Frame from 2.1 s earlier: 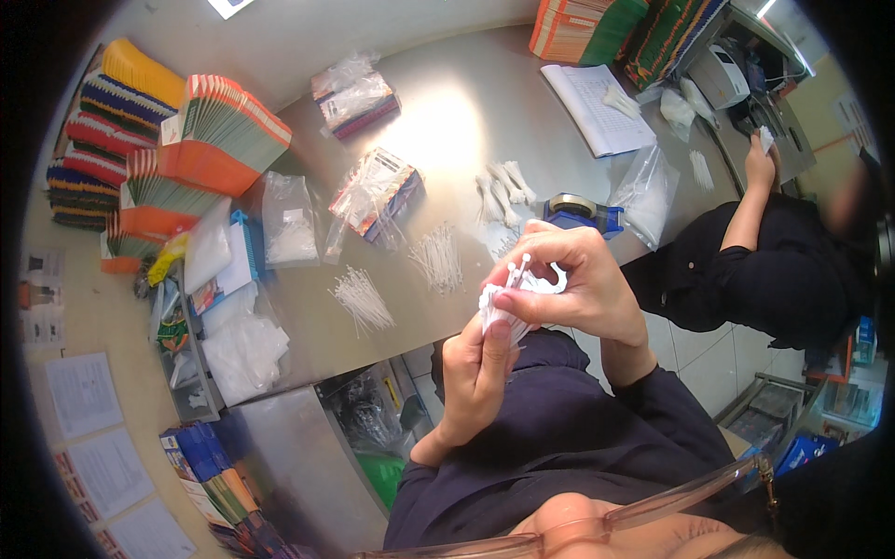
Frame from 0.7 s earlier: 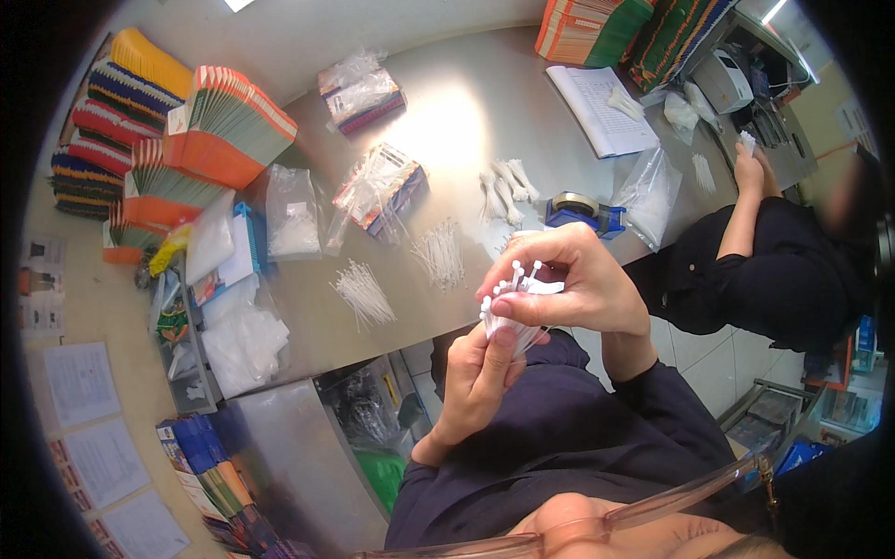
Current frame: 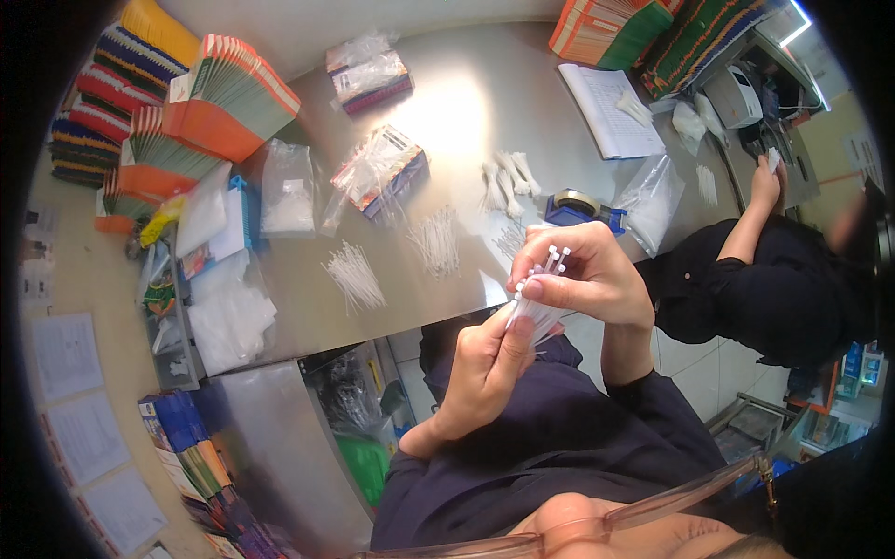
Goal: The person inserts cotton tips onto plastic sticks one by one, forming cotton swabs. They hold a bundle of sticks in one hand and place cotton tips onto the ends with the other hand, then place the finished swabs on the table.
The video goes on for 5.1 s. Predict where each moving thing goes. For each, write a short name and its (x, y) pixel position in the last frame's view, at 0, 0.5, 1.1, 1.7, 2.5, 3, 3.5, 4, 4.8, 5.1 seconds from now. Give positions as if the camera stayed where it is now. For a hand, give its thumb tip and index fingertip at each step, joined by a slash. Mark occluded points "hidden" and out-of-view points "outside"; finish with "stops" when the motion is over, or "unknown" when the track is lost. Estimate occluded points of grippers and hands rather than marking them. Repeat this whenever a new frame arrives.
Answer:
handful of white plastic sticks: (536, 296) (529, 287) (527, 281) (528, 287) (532, 278) (524, 263) (523, 258) (526, 255) (520, 234) (513, 229)
left hand: (524, 317)/(550, 319) (521, 308)/(545, 318) (518, 303)/(527, 312) (523, 297)/(538, 321) (521, 295)/(537, 322) (514, 277)/(527, 295) (511, 274)/(527, 296) (510, 268)/(525, 291) (507, 251)/(526, 276) (500, 251)/(523, 279)
right hand: (524, 293)/(516, 285) (517, 313)/(501, 279) (537, 287)/(536, 267) (517, 295)/(522, 278) (529, 253)/(533, 247) (525, 258)/(523, 257) (507, 252)/(503, 254) (511, 233)/(513, 229) (523, 205)/(522, 204) (540, 193)/(527, 186)

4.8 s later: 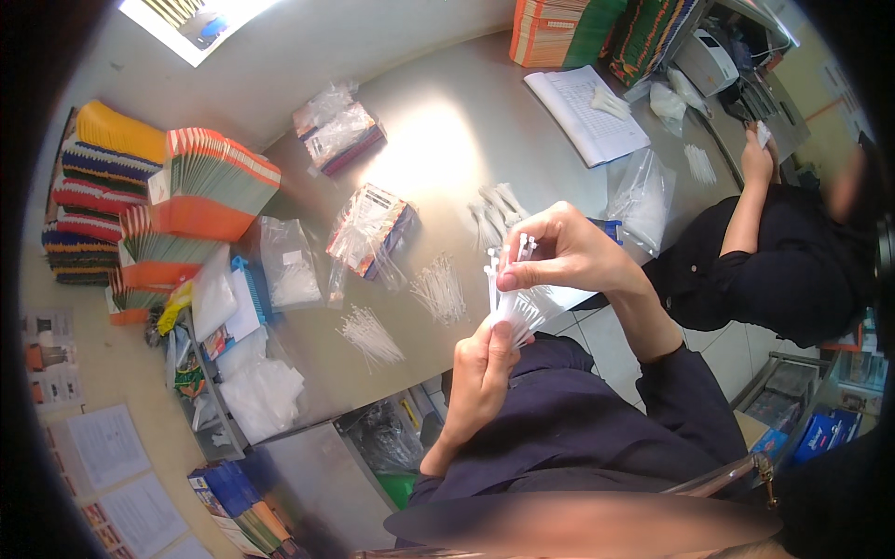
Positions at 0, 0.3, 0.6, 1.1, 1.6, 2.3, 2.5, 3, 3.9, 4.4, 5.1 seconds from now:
handful of white plastic sticks: (508, 303) (498, 303) (500, 307) (481, 318) (506, 320) (521, 326) (519, 330) (508, 344) (524, 360) (514, 346) (459, 327)
left hand: (498, 321)/(523, 334) (491, 323)/(520, 339) (494, 324)/(521, 340) (479, 330)/(501, 343) (502, 330)/(523, 347) (517, 340)/(541, 358) (514, 342)/(540, 360) (504, 351)/(533, 370) (517, 365)/(546, 380) (501, 335)/(522, 357) (441, 315)/(469, 313)
right hand: (502, 284)/(503, 275) (516, 272)/(503, 260) (515, 258)/(508, 257) (539, 255)/(543, 259) (537, 291)/(524, 280) (529, 298)/(517, 295) (521, 292)/(509, 294) (533, 230)/(531, 234) (518, 358)/(504, 346) (555, 216)/(552, 222) (522, 266)/(522, 259)

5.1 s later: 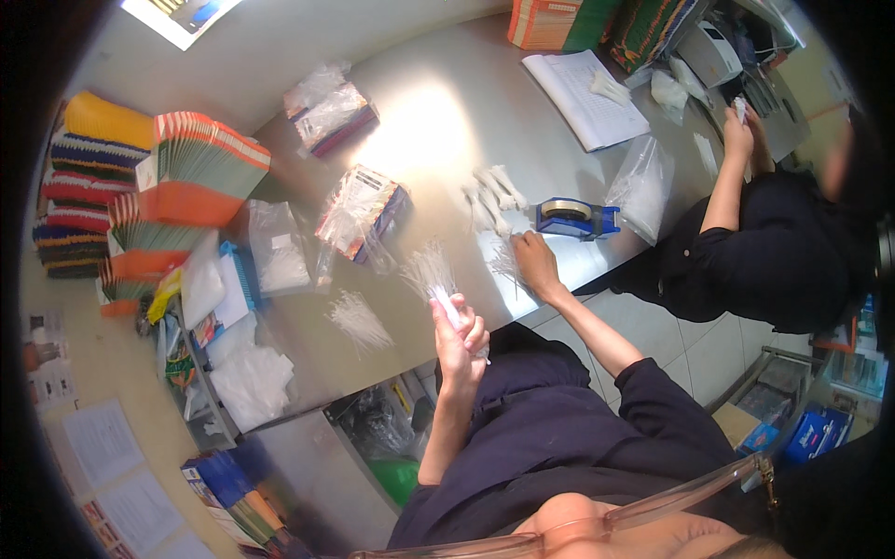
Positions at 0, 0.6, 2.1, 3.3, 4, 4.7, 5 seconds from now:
handful of white plastic sticks: (450, 313) (446, 324) (528, 316) (498, 331) (494, 346) (490, 357) (487, 363)
taped bundle of white sticks: (494, 212) (482, 223) (502, 175) stops
left hand: (432, 300)/(461, 299) (437, 305)/(445, 302) (539, 339)/(537, 327) (513, 336)/(515, 319) (510, 350)/(520, 337) (498, 363)/(513, 355) (502, 367)/(504, 354)
right hand: (516, 250)/(516, 243) (502, 247)/(502, 236) (528, 322)/(520, 297) (534, 327)/(522, 302) (524, 343)/(515, 326) (517, 355)/(512, 331) (519, 366)/(511, 350)

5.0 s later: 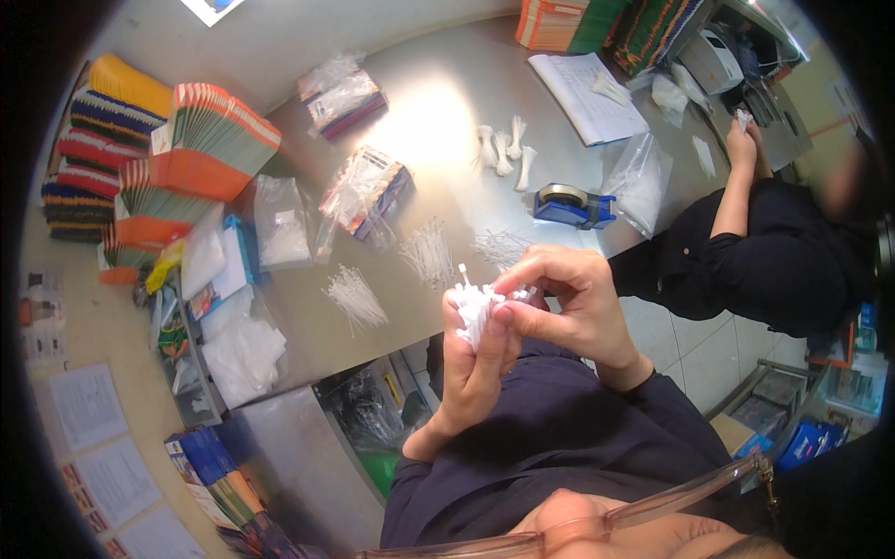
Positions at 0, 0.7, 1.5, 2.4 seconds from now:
left hand: (493, 313)/(495, 304) (495, 330)/(495, 311) (499, 324)/(501, 312) (490, 335)/(504, 308)

